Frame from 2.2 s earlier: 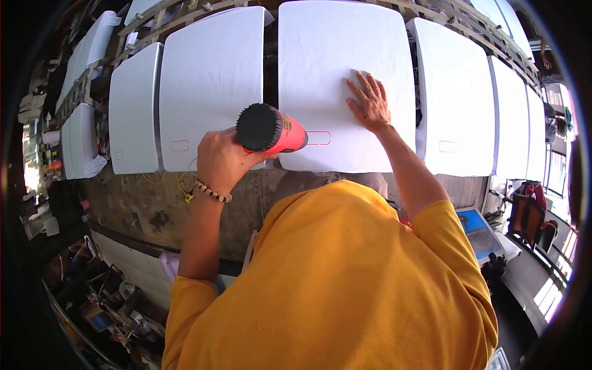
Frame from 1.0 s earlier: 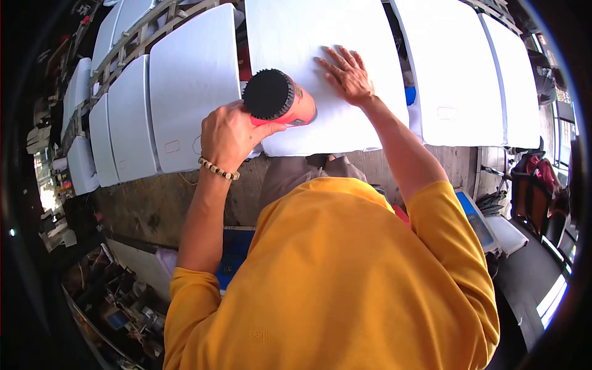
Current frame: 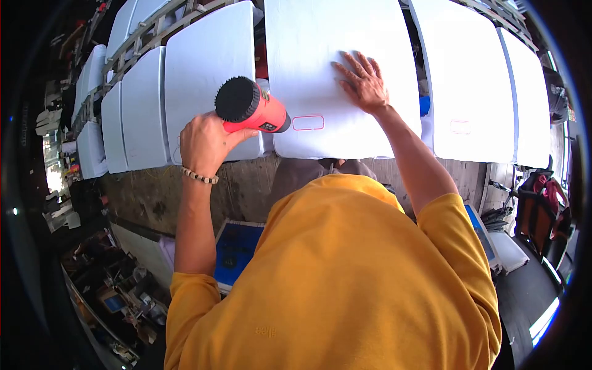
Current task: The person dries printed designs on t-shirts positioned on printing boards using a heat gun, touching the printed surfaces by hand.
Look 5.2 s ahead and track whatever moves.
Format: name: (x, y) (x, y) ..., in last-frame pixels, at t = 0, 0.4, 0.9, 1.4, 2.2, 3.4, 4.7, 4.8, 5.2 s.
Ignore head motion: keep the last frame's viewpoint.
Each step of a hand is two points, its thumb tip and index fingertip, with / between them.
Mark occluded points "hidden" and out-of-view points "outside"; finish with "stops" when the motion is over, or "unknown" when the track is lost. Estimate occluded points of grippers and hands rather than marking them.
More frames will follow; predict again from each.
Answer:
red and black heat gun: (252, 108) (250, 120) (277, 118) (296, 103) (244, 105) (282, 98) (498, 107) (495, 103) (488, 155)
left hand: (255, 132)/(226, 126) (257, 143)/(228, 136) (280, 143)/(253, 132) (299, 130)/(271, 116) (244, 128)/(219, 121) (283, 122)/(261, 110) (501, 127)/(494, 111) (499, 120)/(490, 104) (494, 173)/(479, 150)

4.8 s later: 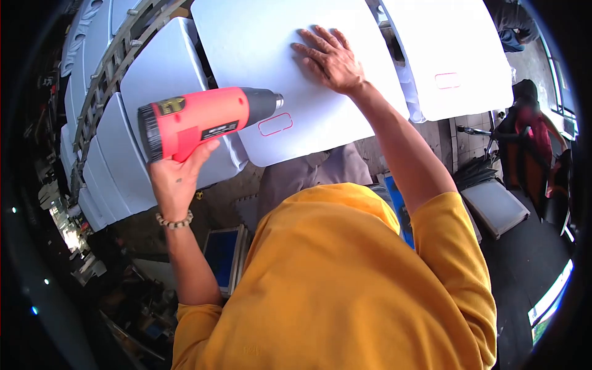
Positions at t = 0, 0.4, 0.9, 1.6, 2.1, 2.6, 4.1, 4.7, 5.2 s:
red and black heat gun: (204, 120) (230, 182) (229, 188) (228, 131) (226, 188) (235, 177) (239, 127) (213, 127) (194, 149)
left hand: (212, 140)/(196, 129) (222, 210)/(206, 187) (233, 221)/(213, 197) (242, 157)/(216, 150) (229, 193)/(217, 188) (227, 199)/(207, 185) (246, 153)/(218, 147) (227, 153)/(200, 151) (207, 170)/(184, 171)
right hand: (304, 61)/(297, 43) (320, 102)/(293, 121) (316, 96)/(290, 116) (296, 70)/(294, 56) (223, 239)/(170, 174) (229, 255)/(182, 159) (295, 72)/(281, 54) (293, 73)/(281, 55) (293, 71)/(290, 56)

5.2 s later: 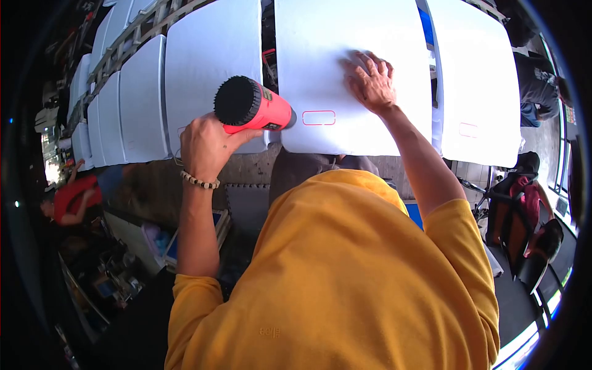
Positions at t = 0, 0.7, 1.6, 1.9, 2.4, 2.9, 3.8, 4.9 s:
red and black heat gun: (253, 107) (288, 118) (287, 92) (255, 89) (249, 105) (299, 95) (484, 147) (507, 127)
left hand: (260, 131)/(231, 124) (293, 141)/(266, 128) (287, 118)/(261, 105) (257, 117)/(231, 107) (246, 128)/(226, 116) (296, 120)/(275, 104) (487, 167)/(478, 150) (506, 141)/(500, 128)
right hand: (351, 79)/(352, 65) (352, 78)/(352, 65) (350, 77)/(345, 57) (351, 76)/(346, 57) (351, 76)/(346, 57) (353, 77)/(346, 57) (483, 96)/(482, 80) unknown

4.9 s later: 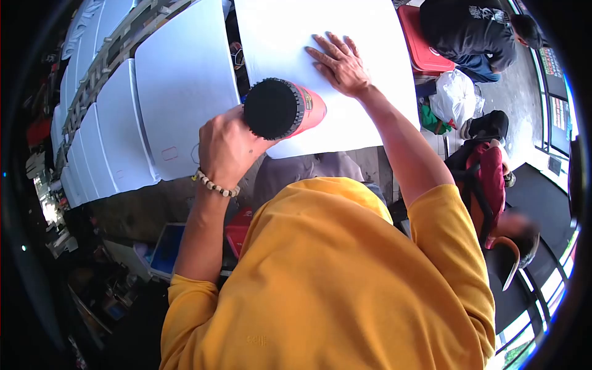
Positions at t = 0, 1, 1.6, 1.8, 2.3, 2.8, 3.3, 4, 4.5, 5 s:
red and black heat gun: (283, 110) (231, 121) (278, 112) (239, 124) (248, 132) (290, 113) (241, 116) (196, 187) (144, 267) outside
black power cord: hidden hidden hidden hidden hidden hidden hidden (227, 154) (227, 154) (199, 181)
left hand: (280, 130)/(257, 121) (239, 143)/(213, 139) (274, 133)/(249, 128) (243, 145)/(216, 141) (252, 152)/(228, 145) (291, 136)/(263, 130) (248, 143)/(221, 138) (212, 211)/(195, 199) (148, 271)/(151, 264) (143, 369)/(143, 367)

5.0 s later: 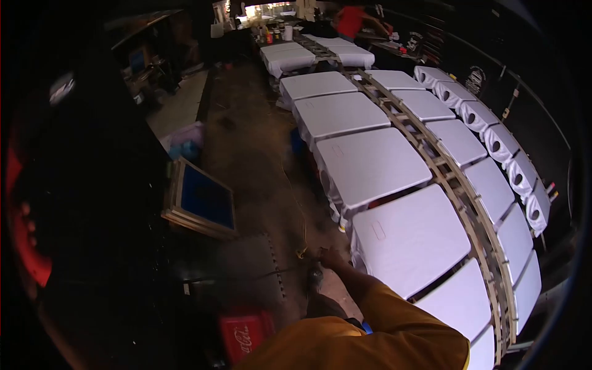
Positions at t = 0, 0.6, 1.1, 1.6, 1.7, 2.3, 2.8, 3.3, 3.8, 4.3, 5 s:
red and black heat gun: (28, 245) (181, 201) (184, 81) (209, 47) (218, 49) (265, 40) (299, 33) (339, 33) (369, 44) (385, 47) (383, 42)
black power cord: (298, 264) (255, 126) (248, 79) (265, 56) (272, 58) (313, 90) (324, 100) hidden hidden hidden hidden
left hand: (32, 234)/(35, 221) (190, 190)/(189, 194) (186, 84)/(184, 87) (214, 48)/(212, 51) (219, 50)/(218, 52) (263, 42)/(264, 42) (298, 34)/(298, 35) (336, 34)/(337, 34) (366, 43)/(367, 45) (383, 46)/(383, 49) (385, 42)/(382, 43)
right hand: (314, 261)/(315, 257) (236, 62)/(240, 70) (248, 19)/(250, 21) outside/(282, 1) (283, 2)/(286, 5) (319, 38)/(322, 40) (337, 53)/(339, 53) (360, 52)/(357, 54) (384, 69)/(379, 71) (398, 72)/(396, 72) (392, 61)/(390, 64)

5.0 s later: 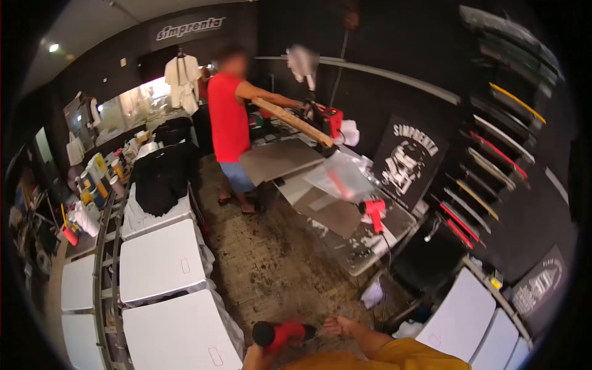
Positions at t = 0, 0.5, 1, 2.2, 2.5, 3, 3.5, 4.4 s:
red and black heat gun: (280, 335) (231, 320) (223, 285) (215, 329) (189, 350) (186, 358) (181, 351) (180, 354)
left hand: (287, 349)/(276, 336) (239, 328)/(237, 329) (234, 289)/(218, 292) (229, 335)/(212, 339) (201, 345)/(196, 362) (200, 356)/outside (194, 351)/(191, 366) (191, 349)/(193, 366)
right hand: (331, 313)/(325, 321) (284, 294)/(285, 308) (252, 282)/(261, 290) (241, 277)/(248, 271) (234, 284)/(240, 272) (189, 319)/(185, 317) (186, 334)/(176, 333) (184, 337)/(172, 337)

